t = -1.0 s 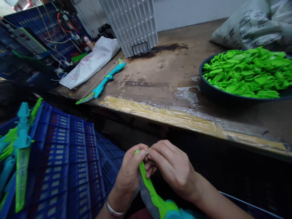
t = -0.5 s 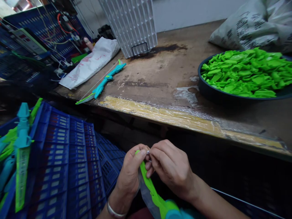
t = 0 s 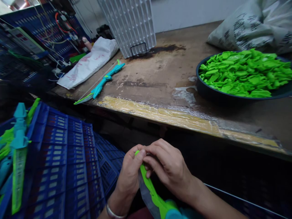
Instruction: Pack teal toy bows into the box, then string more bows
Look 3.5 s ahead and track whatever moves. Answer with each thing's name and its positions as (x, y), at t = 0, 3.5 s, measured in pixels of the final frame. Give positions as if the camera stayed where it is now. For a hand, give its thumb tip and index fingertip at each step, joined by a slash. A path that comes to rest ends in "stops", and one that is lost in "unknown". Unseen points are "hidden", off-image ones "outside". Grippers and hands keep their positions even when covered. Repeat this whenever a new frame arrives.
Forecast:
teal and green toy bow: (182, 216) (154, 161)
white bowstring: (237, 198) (111, 146)
left hand: (147, 148)/(147, 157) (108, 137)/(109, 125)
right hand: (148, 155)/(145, 156) (183, 140)/(182, 125)

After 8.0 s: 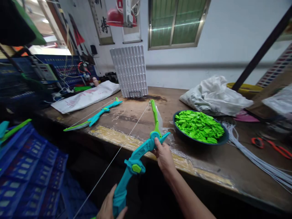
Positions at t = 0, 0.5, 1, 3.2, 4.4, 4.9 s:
teal and green toy bow: (135, 165) (112, 117) (110, 110) stops
teal and green toy bow: hidden hidden hidden hidden (143, 135) (159, 156)
white bowstring: (116, 155) (95, 120) (95, 115) hidden hidden hidden
right hand: (156, 136)/(154, 139) (153, 142)/(152, 144) (152, 143)/(152, 144) (191, 125)/(193, 127) (194, 123)/(197, 125) (197, 122)/(201, 125)

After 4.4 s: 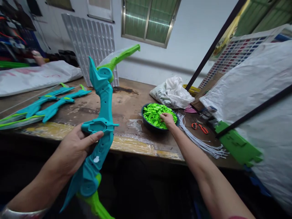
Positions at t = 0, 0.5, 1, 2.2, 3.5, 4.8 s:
teal and green toy bow: (104, 126) (123, 146) (124, 151) (125, 160) (109, 160) (114, 196)
small green plastic cap: hidden hidden (123, 151) (124, 162) (103, 162) hidden
left hand: (108, 134)/(100, 128) (124, 148)/(118, 145) (123, 154)/(120, 148) (121, 161)/(119, 156) (104, 151)/(110, 146) (113, 198)/(122, 169)
right hand: (158, 114)/(160, 116) (160, 113)/(162, 116) (127, 152)/(126, 151) (126, 165)/(129, 146) (159, 118)/(159, 117) (116, 201)/(112, 191)

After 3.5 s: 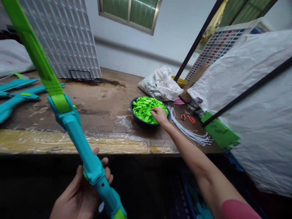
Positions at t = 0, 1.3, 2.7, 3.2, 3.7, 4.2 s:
teal and green toy bow: (94, 170) outside (105, 208) (106, 209) outside outside
small green plastic cap: hidden (104, 214) (110, 209) (110, 211) outside outside
left hand: (84, 162)/(94, 153) outside/(112, 178) outside/(117, 175) outside/(117, 177) outside/(117, 186) outside/(116, 189)
right hand: (151, 112)/(150, 111) outside/(99, 215) outside/(109, 206) outside/(109, 212) outside/(113, 214) outside

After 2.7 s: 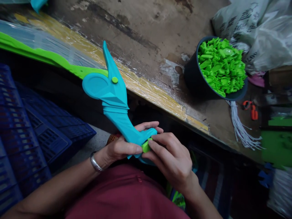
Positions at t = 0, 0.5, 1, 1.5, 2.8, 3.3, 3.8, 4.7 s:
teal and green toy bow: (144, 143) (145, 145) (147, 160) (149, 167) (157, 149) (141, 135) (133, 146) (138, 167)
small green plastic cap: hidden hidden hidden hidden hidden (140, 138) (131, 150) (137, 175)
small green plastic cap: (146, 145) (148, 148) (150, 162) (152, 171) (161, 146) hidden hidden hidden
white bowstring: hidden hidden hidden hidden hidden (234, 115) (246, 115) (157, 146)
left hand: (143, 152)/(157, 124) (150, 161)/(159, 126) (153, 176)/(160, 135) (157, 182)/(151, 133) unknown
right hand: (146, 153)/(147, 144) (148, 156)/(149, 149) (152, 168)/(154, 154) (151, 175)/(148, 157) (154, 167)/(157, 150) (232, 120)/(234, 120) (242, 123)/(247, 120) (168, 117)/(158, 115)

